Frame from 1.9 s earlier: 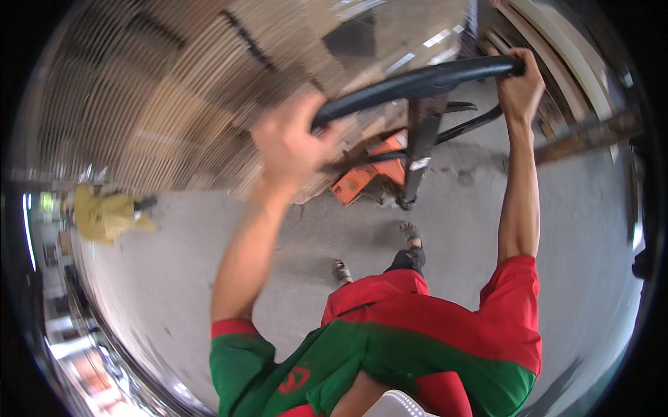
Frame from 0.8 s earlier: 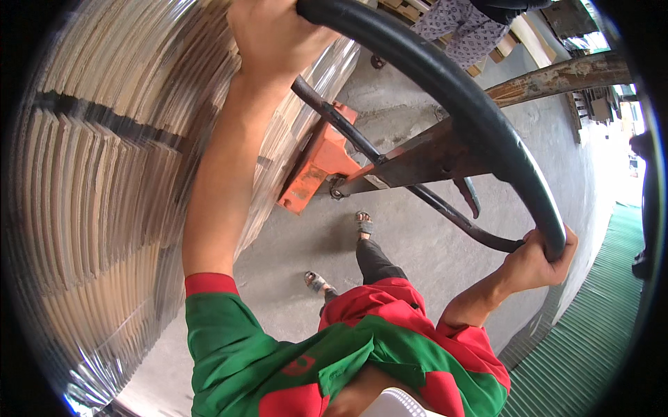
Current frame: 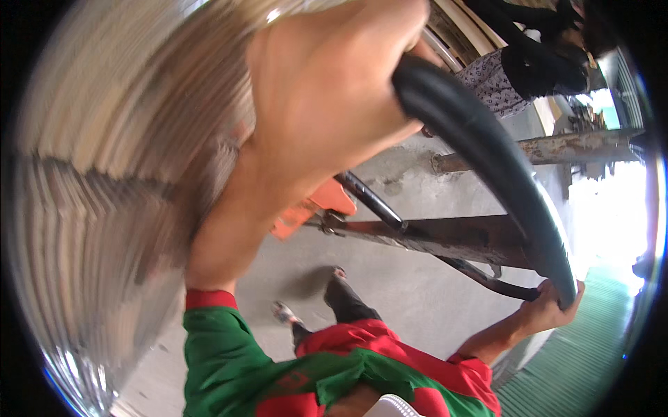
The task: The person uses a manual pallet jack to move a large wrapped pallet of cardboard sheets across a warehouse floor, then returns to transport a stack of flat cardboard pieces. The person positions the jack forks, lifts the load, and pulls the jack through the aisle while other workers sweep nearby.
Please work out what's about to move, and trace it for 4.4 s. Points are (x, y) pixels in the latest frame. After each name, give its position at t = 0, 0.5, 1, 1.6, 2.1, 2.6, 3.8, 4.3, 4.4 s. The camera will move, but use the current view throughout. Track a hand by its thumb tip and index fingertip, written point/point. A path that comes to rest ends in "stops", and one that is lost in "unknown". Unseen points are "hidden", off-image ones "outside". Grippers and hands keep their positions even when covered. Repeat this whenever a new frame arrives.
orange manual pallet jack: (324, 200) (311, 207) (329, 193) (362, 137) (397, 110) (420, 120) (325, 241) (327, 259) (330, 258)
plastic-wrapped pallet of cardboard sheets: (130, 167) (112, 194) (143, 114) (177, 19) (203, 27) (219, 99) (117, 139) (111, 211) (110, 219)
left hand: (452, 66)/(420, 51) (437, 46)/(407, 36) (329, 116)/(304, 79) (363, 47)/(351, 48) (425, 4)/outside outside (415, 62)/(366, 43) (414, 163)/(374, 157) (414, 165)/(369, 161)
right hand: (560, 271)/(559, 280) (567, 254)/(567, 254) (519, 267)/(516, 266) (557, 225)/(551, 231) (560, 118)/(556, 118) (542, 66)/(539, 74) (543, 73)/(539, 82) (524, 66)/(529, 71) (523, 63)/(528, 68)

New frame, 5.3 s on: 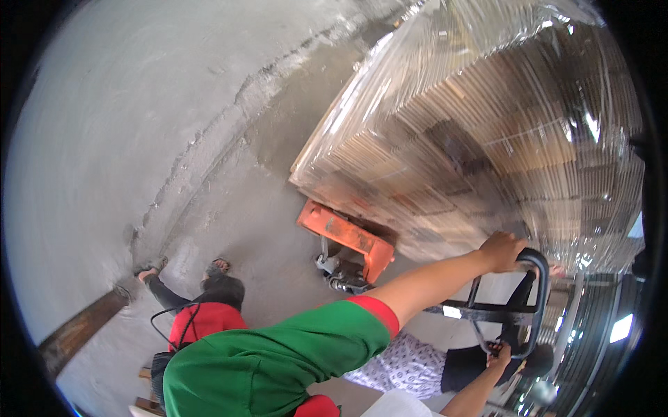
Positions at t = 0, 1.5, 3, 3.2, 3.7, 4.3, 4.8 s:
orange manual pallet jack: (350, 242) (410, 307) (405, 299) (396, 311) (393, 323) (434, 286) (426, 290)
plastic-wrapped pallet of cardboard sheets: (475, 146) (523, 255) (534, 290) (512, 305) (502, 295) (516, 285) (516, 285)
left hand: (517, 262)/(518, 249) (382, 293)/(373, 298) (319, 229)/(310, 240) (334, 238)/(323, 252) (359, 250)/(349, 258) (389, 221)/(377, 222) (380, 214)/(364, 202)
right hand: (503, 342)/(501, 344) (465, 241)/(463, 237) (432, 314)/(436, 304) (437, 309)/(439, 299) (453, 307)/(447, 307) (464, 283)/(466, 282) (464, 285)/(467, 288)

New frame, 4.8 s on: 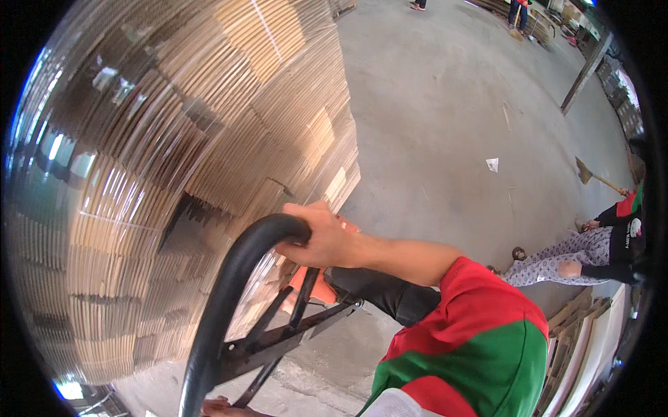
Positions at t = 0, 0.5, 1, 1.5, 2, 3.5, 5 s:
orange manual pallet jack: (315, 284) (338, 288) (319, 290) (311, 281) (330, 277) (442, 307) (515, 320)
left hand: (196, 402)/(198, 400) (192, 396)/(204, 396) (208, 395)/(203, 396) (206, 391)/(204, 390) (207, 397)/(208, 394) (396, 414)/outside outside
right hand: (275, 246)/(282, 233) (271, 241)/(279, 228) (283, 236)/(285, 224) (283, 239)/(286, 227) (282, 238)/(285, 228) (497, 342)/(503, 342) (584, 350)/(588, 344)

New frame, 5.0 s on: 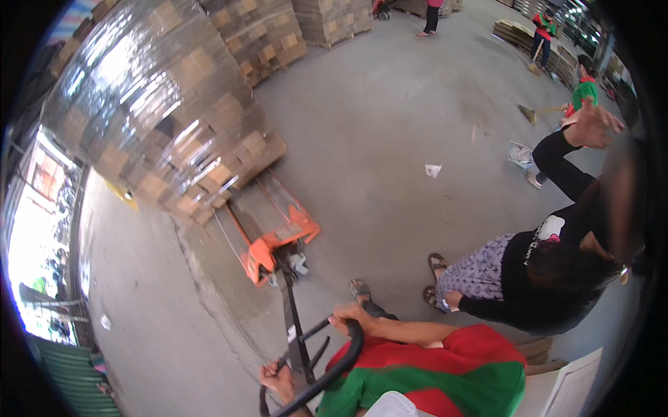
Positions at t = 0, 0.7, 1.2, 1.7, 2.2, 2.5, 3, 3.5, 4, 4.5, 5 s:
orange manual pallet jack: (277, 245) (270, 233) (277, 176) (280, 143) (316, 126) (338, 109) (387, 55) (425, 17) (422, 22) (391, 10) hidden
left hand: (259, 366)/(266, 375) (205, 352)/(214, 360) (226, 273)/(238, 274) (313, 254)/(325, 244) (398, 200)/(402, 191) (417, 167)/(423, 160) (444, 74)/(435, 79) (412, 8)/(418, 10) (406, 6)/(411, 10) (387, 4)/(389, 8) outside/(393, 1)
right hand: (330, 319)/(344, 322) (275, 318)/(283, 307) (243, 212)/(239, 215) (256, 130)/(258, 128) (334, 100)/(342, 101) (355, 81)/(361, 83) (354, 43)/(355, 48) (423, 56)/(425, 59) (436, 45)/(434, 48) (432, 39)/(432, 43) (426, 32)/(425, 33)

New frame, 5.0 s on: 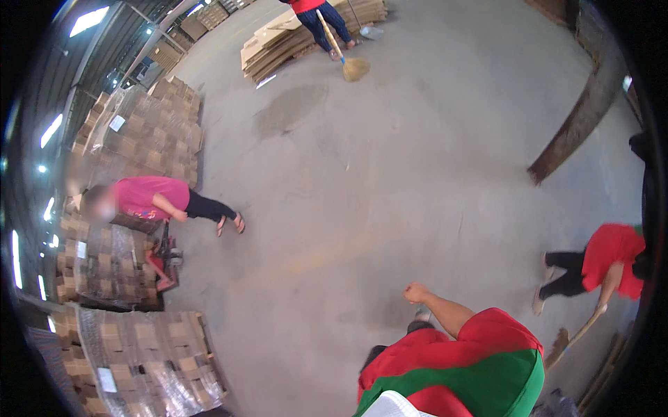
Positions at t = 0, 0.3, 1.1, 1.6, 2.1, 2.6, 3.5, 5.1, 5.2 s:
orange manual pallet jack: hidden hidden (246, 278) (296, 214) (327, 182) (352, 172) (356, 107) outside outside
left hand: (307, 394)/(321, 391) (267, 353)/(280, 353) (248, 233)/(256, 233) (316, 119)/(327, 131) (312, 63)/(304, 80) (356, 48)/(343, 61) (425, 46)/(423, 63) unknown
right hand: (404, 293)/(404, 294) (381, 226)/(382, 229) (330, 155)/(333, 155) (254, 128)/(250, 130) (279, 103)/(275, 103) (307, 64)/(309, 63) (394, 50)/(393, 52) outside outside

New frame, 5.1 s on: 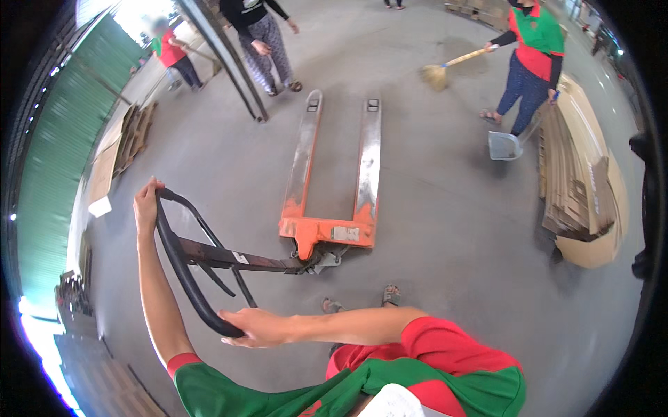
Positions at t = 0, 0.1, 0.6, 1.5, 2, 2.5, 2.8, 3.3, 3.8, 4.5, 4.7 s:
orange manual pallet jack: (324, 231) (314, 232) (306, 239) (299, 264) (299, 264) (294, 270) (305, 269) (310, 268) (319, 264) stops
left hand: (153, 179)/(160, 185) (140, 190)/(144, 200) (136, 210)/(135, 222) (146, 238)/(138, 235) (152, 231)/(148, 215) (155, 234)/(151, 220) (158, 234)/(148, 221) (162, 234)/(155, 230) (156, 224)/(154, 225) (159, 230)/(155, 230) (157, 232)/(153, 230)
right hand: (227, 338)/(224, 320) (211, 351)/(204, 332) (215, 355)/(208, 339) (224, 356)/(223, 341) (399, 289)/(399, 277) (455, 308)/(454, 308) (446, 310)/(447, 309) (447, 317)/(448, 316) stops

